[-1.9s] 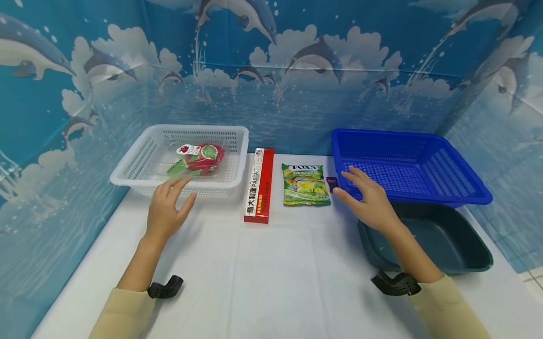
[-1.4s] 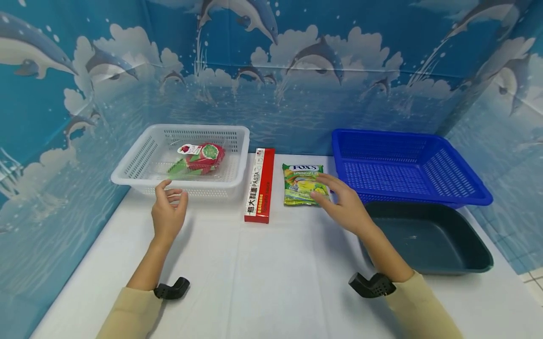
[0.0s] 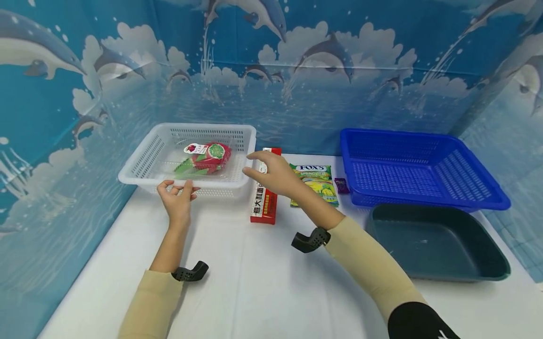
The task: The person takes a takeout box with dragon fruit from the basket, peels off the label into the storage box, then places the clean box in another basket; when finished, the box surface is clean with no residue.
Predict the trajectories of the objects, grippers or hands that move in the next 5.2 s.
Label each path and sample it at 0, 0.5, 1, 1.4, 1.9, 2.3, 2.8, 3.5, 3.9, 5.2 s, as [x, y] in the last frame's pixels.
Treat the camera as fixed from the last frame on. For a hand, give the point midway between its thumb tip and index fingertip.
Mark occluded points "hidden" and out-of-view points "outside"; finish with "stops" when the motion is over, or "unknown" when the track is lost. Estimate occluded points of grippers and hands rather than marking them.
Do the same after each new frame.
clear plastic takeout box with dragon fruit: [204, 158] [204, 158] [204, 158] [204, 158] [202, 158] [200, 160] [200, 160] [205, 150] [212, 142] [252, 151]
white and red dragon fruit label: [196, 149] [196, 149] [196, 149] [196, 149] [193, 148] [193, 148] [195, 149] [199, 137] [205, 128] [253, 137]
right hand: [253, 164] [233, 154] [232, 150] [232, 154] [232, 152] [229, 145] [230, 148] [239, 138] [248, 130] [304, 142]

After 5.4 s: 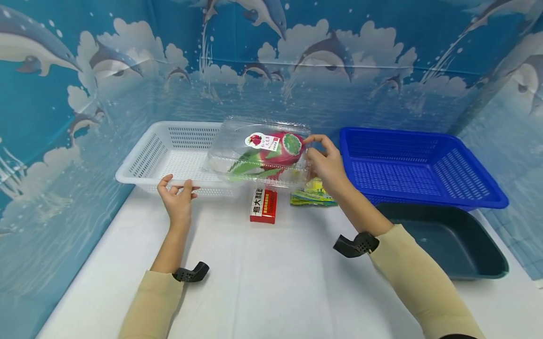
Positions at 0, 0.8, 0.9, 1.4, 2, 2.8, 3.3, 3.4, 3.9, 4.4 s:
clear plastic takeout box with dragon fruit: [260, 154] [287, 184] [290, 188] [293, 216] [296, 239] [296, 243] stops
white and red dragon fruit label: [262, 141] [286, 173] [288, 178] [291, 206] [296, 229] [296, 234] stops
left hand: [189, 178] [189, 178] [189, 178] [188, 178] [188, 178] [188, 177] [189, 177] [191, 177] [224, 189] [246, 213]
right hand: [314, 147] [344, 178] [346, 183] [351, 212] [353, 234] [350, 240] [351, 241] [350, 241] [348, 237] [338, 228]

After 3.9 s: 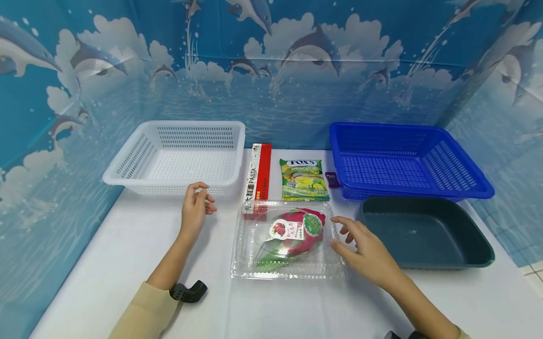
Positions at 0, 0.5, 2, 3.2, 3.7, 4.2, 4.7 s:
white and red dragon fruit label: [287, 230] [287, 230] [285, 231] [306, 216] [329, 216] [354, 220] [378, 219]
left hand: [214, 188] [237, 211] [253, 232] stops
right hand: [339, 231] [328, 223] [306, 225] [333, 208] [356, 208] [379, 209] [404, 209]

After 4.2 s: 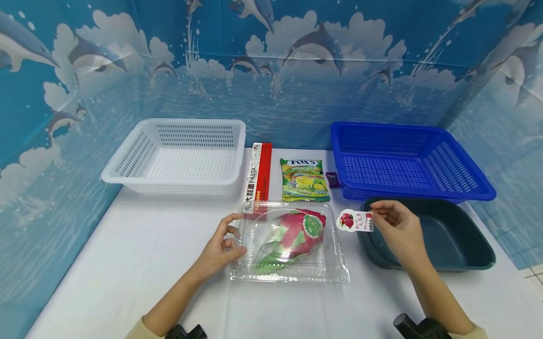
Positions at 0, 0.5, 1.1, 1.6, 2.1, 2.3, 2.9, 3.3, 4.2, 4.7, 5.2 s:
clear plastic takeout box with dragon fruit: [288, 241] [288, 241] [288, 241] [288, 242] [288, 241] [288, 242] [287, 252] [288, 251] [299, 200] [322, 176] [343, 165]
white and red dragon fruit label: [355, 221] [379, 220] [387, 231] [384, 239] stops
left hand: [253, 233] [252, 232] [253, 232] [255, 232] [257, 237] [254, 241] [250, 246] [251, 244] [256, 194] [276, 169] [299, 153]
right hand: [381, 211] [405, 211] [406, 221] [402, 229] [400, 225] [400, 223] [410, 213] [427, 198] [432, 187] stops

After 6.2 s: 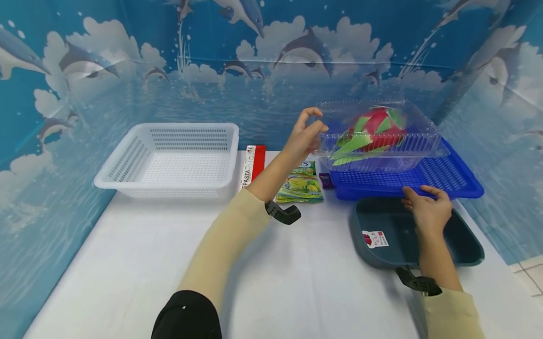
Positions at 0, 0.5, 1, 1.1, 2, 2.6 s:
clear plastic takeout box with dragon fruit: [378, 135] [384, 152] [385, 155] [384, 155] [381, 165] [392, 165]
left hand: [331, 122] [349, 133] [363, 137] [365, 137] [366, 149] [371, 150]

